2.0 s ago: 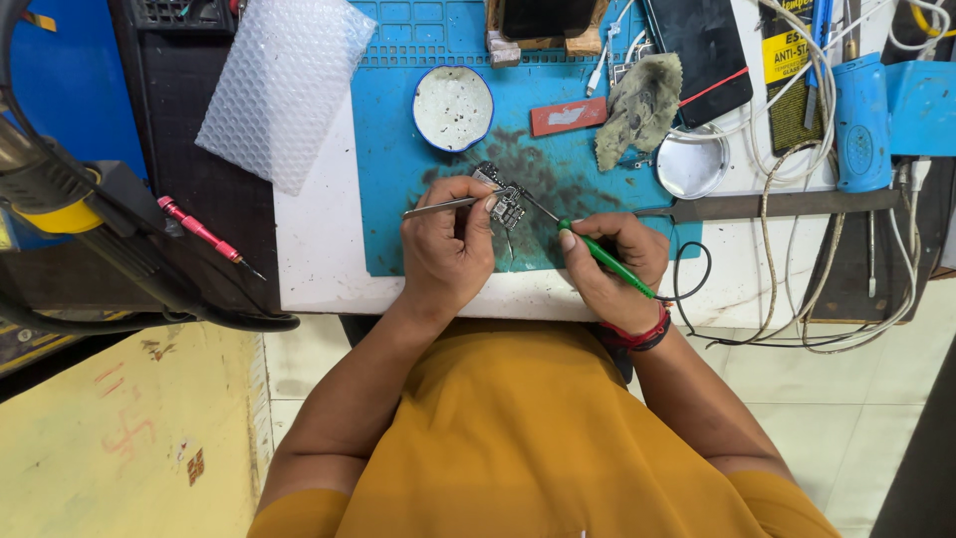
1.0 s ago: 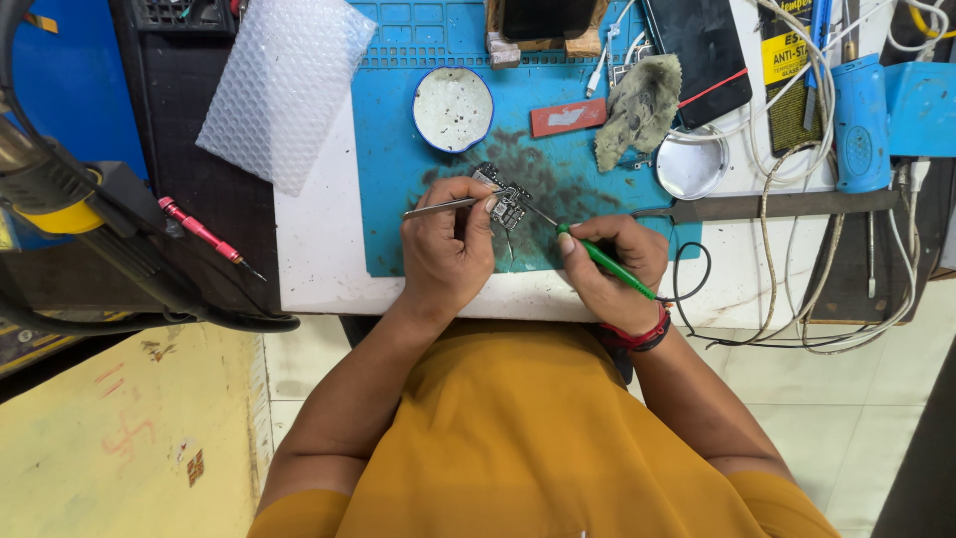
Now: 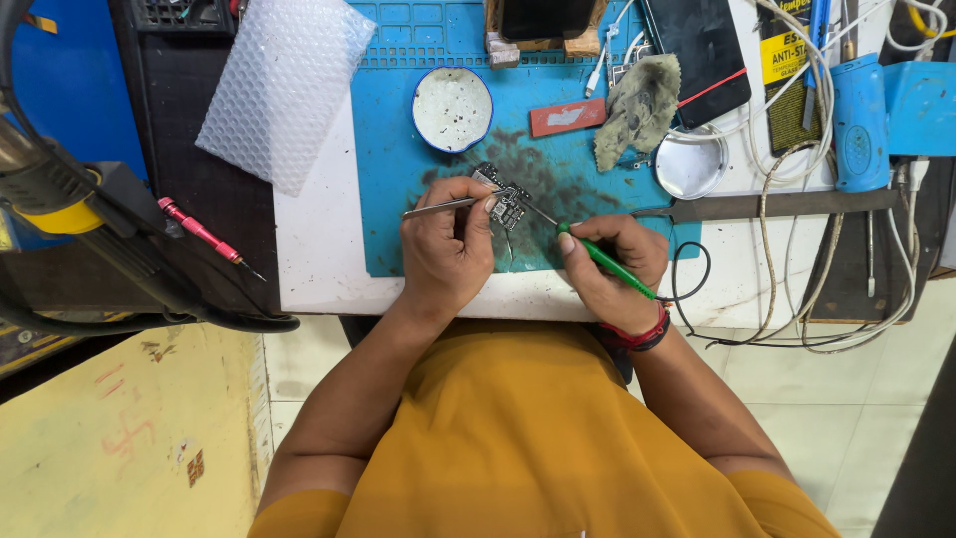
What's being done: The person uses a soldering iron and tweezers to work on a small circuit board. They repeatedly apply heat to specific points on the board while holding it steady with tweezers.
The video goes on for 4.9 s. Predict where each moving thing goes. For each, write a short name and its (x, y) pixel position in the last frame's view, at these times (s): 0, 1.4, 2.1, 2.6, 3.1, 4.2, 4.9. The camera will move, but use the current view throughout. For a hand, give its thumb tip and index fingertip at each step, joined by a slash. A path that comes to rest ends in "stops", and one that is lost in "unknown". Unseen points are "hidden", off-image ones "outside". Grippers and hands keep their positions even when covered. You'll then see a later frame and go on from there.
green soldering iron: (595, 251) (594, 249) (594, 249) (609, 239) (580, 292) (591, 214) (594, 256)
metal tweezers: (454, 203) (454, 203) (454, 203) (447, 201) (451, 214) (433, 207) (444, 219)
right hand: (568, 236)/(577, 232) (568, 234)/(578, 228) (568, 233)/(578, 227) (583, 216)/(591, 215) (572, 288)/(564, 278) (576, 226)/(588, 186) (564, 238)/(578, 233)

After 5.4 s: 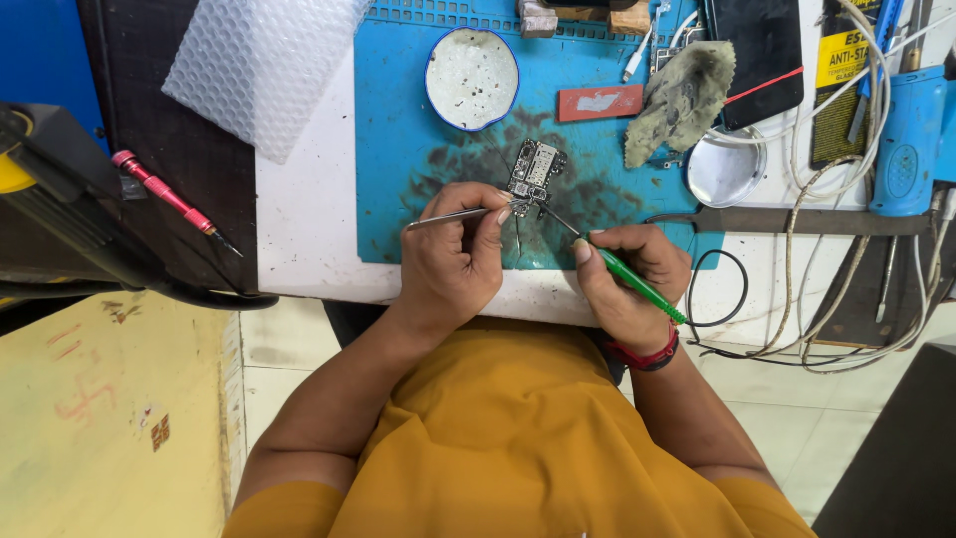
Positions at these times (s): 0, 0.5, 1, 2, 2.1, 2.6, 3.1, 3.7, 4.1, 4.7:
green soldering iron: (612, 265) (613, 266) (614, 266) (616, 267) (613, 265) (622, 267) (590, 248) (576, 236) (637, 252) (619, 247)
metal tweezers: (462, 215) (462, 217) (461, 218) (460, 219) (462, 221) (462, 223) (468, 234) (425, 219) (469, 210) (465, 210)
small circuit board: (532, 175) (532, 178) (532, 179) (531, 181) (533, 181) (534, 183) (536, 192) (523, 197) (521, 182) (522, 177)
left hand: (502, 207)/(495, 200) (502, 208)/(495, 202) (501, 211)/(494, 204) (499, 211)/(494, 207) (500, 212)/(495, 207) (501, 216)/(496, 211) (500, 239)/(497, 218) (471, 213)/(467, 191) (507, 199)/(505, 186) (505, 197)/(506, 186)
right hand: (582, 245)/(598, 242) (583, 247)/(599, 243) (584, 248)/(600, 244) (589, 245)/(603, 242) (586, 246)/(602, 243) (596, 246)/(608, 240) (569, 246)/(573, 209) (535, 233)/(563, 185) (617, 237)/(622, 204) (593, 232)/(608, 226)

